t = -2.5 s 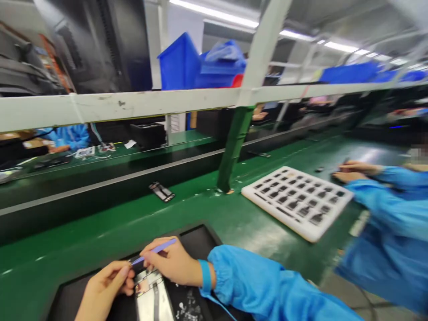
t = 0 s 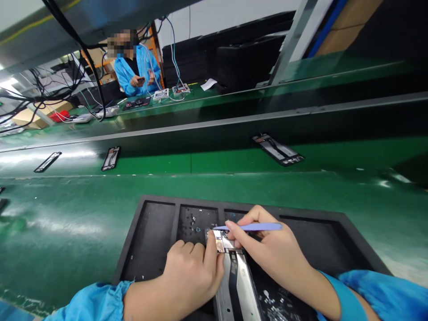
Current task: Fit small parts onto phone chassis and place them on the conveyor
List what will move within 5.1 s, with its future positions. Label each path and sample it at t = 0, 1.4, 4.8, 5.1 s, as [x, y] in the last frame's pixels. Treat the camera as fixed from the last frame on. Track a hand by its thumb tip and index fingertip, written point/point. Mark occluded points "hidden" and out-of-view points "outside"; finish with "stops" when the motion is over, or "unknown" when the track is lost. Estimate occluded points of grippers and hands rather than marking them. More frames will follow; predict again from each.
purple tweezers: [249, 227] [254, 224] [291, 175] [274, 187]
phone chassis with flex cable: [234, 281] [235, 279] [222, 134] [222, 134]
phone chassis with flex cable: [111, 158] [111, 158] [185, 214] [221, 303]
left hand: [220, 254]/[213, 234] [218, 253]/[215, 229] [209, 201]/[192, 183] [226, 291]/[205, 248]
right hand: [228, 221]/[241, 231] [233, 219]/[245, 229] [309, 156]/[281, 158] [273, 177]/[265, 185]

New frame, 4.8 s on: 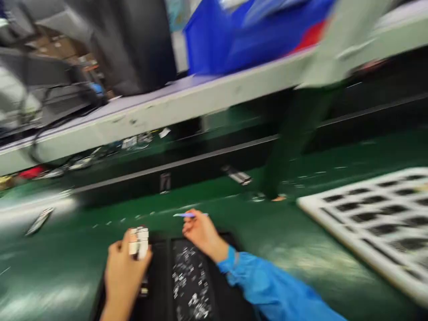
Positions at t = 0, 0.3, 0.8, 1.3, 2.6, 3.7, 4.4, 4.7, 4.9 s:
purple tweezers: [190, 215] [189, 222] [189, 250] [200, 259] [200, 255] [203, 263] [201, 273] [202, 276] [199, 273]
phone chassis with flex cable: [139, 254] [165, 316] [169, 290] [166, 278] [166, 273] stops
left hand: [148, 242]/[138, 232] [167, 308]/[152, 277] [174, 283]/[161, 262] [184, 305]/[179, 281] [178, 300]/[178, 282] stops
right hand: [194, 203]/[186, 204] [186, 216]/[186, 221] [183, 253]/[180, 248] [194, 261]/[186, 253] [196, 257]/[190, 253] [201, 264]/[192, 258] [199, 270]/[191, 264] [201, 273]/[192, 267] [197, 271]/[188, 265]

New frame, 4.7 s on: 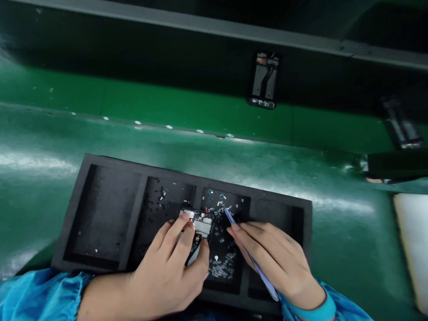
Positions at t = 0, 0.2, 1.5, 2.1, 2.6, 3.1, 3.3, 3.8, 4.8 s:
purple tweezers: [249, 252] [250, 253] [231, 221] [233, 217] [238, 229] [233, 232] [232, 232] [236, 226] [235, 202]
right hand: [238, 238]/[231, 233] [235, 237]/[230, 234] [203, 213]/[197, 213] [204, 211]/[202, 212] [200, 215]/[199, 217] [200, 219]/[193, 217] [201, 218]/[194, 217] [200, 215]/[198, 216] [206, 204]/[206, 206]

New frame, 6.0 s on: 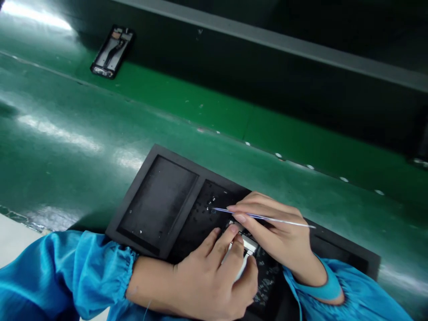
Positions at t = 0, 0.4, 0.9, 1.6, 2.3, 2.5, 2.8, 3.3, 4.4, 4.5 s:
purple tweezers: [263, 218] [254, 218] [265, 217] [298, 220] [296, 223] [300, 225] [301, 224] [314, 221] [328, 205] [309, 207]
phone chassis with flex cable: [238, 257] [236, 257] [237, 255] [230, 262] [236, 274] stops
left hand: [250, 291]/[252, 258] [242, 277]/[248, 258] [241, 277]/[249, 257] [244, 284]/[251, 257] [245, 271]/[249, 238] [241, 258]/[241, 225] [246, 261]/[239, 223] [246, 260]/[239, 221] [240, 259]/[242, 224] [239, 259]/[240, 224]
right hand: [236, 212]/[228, 210] [231, 215]/[223, 212] [237, 212]/[231, 202] [270, 209]/[270, 222] [276, 211]/[270, 226] [286, 213]/[276, 231] [289, 212]/[279, 231] [300, 206]/[290, 226] [330, 193]/[296, 205] [303, 195]/[290, 216]

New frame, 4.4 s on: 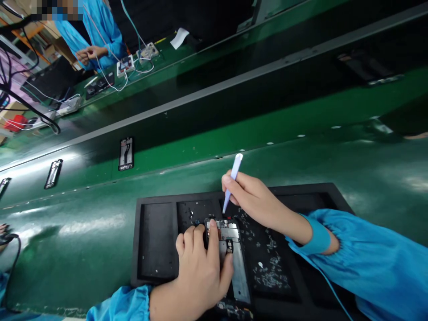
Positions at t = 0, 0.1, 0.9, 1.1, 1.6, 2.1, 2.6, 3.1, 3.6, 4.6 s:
purple tweezers: [231, 183] [227, 189] [224, 196] [226, 194] [227, 196] [229, 190] [244, 174] [319, 219] [321, 230] [324, 253]
phone chassis with flex cable: [229, 265] [229, 265] [230, 266] [229, 266] [229, 267] [229, 266] [232, 265] [217, 149] [205, 121] [214, 137]
phone chassis with flex cable: [126, 153] [126, 153] [126, 153] [126, 153] [126, 153] [126, 153] [126, 153] [126, 153] [126, 153] [233, 233]
left hand: [226, 253]/[214, 223] [226, 253]/[214, 224] [223, 252]/[213, 221] [223, 252]/[213, 220] [224, 253]/[214, 220] [224, 252]/[214, 221] [233, 269]/[214, 236] [200, 164]/[186, 142] [202, 126]/[188, 120] [216, 224]/[189, 189]
right hand: [221, 178]/[224, 192] [215, 185]/[228, 200] [213, 197]/[211, 192] [215, 195]/[216, 196] [220, 197]/[217, 196] [218, 189]/[221, 189] [235, 172]/[237, 180] [301, 222]/[281, 217] [311, 231]/[293, 231] [322, 251]/[297, 253]

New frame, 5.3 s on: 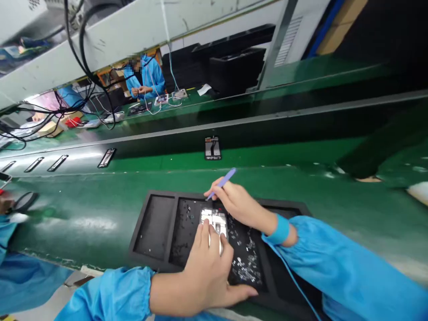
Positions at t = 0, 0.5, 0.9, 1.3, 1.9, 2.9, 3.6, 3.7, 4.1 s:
purple tweezers: [221, 183] [216, 193] [223, 191] [220, 189] [197, 196] [206, 174] [213, 171] [211, 172] [213, 174]
phone chassis with flex cable: [214, 239] [220, 241] [220, 241] [218, 242] [227, 247] [211, 235] stops
left hand: [256, 299]/[223, 238] [261, 300]/[227, 240] [227, 250]/[223, 238] [228, 256]/[225, 256] [236, 272]/[233, 267] [194, 189]/[196, 189] [184, 176]/[185, 178] stops
right hand: [215, 186]/[213, 194] [207, 197]/[205, 205] [219, 197]/[232, 207] [209, 193]/[210, 198] [190, 202]/[194, 208] [199, 171]/[203, 176] [202, 170]/[202, 170] [200, 173]/[201, 173] [200, 174]/[200, 175]

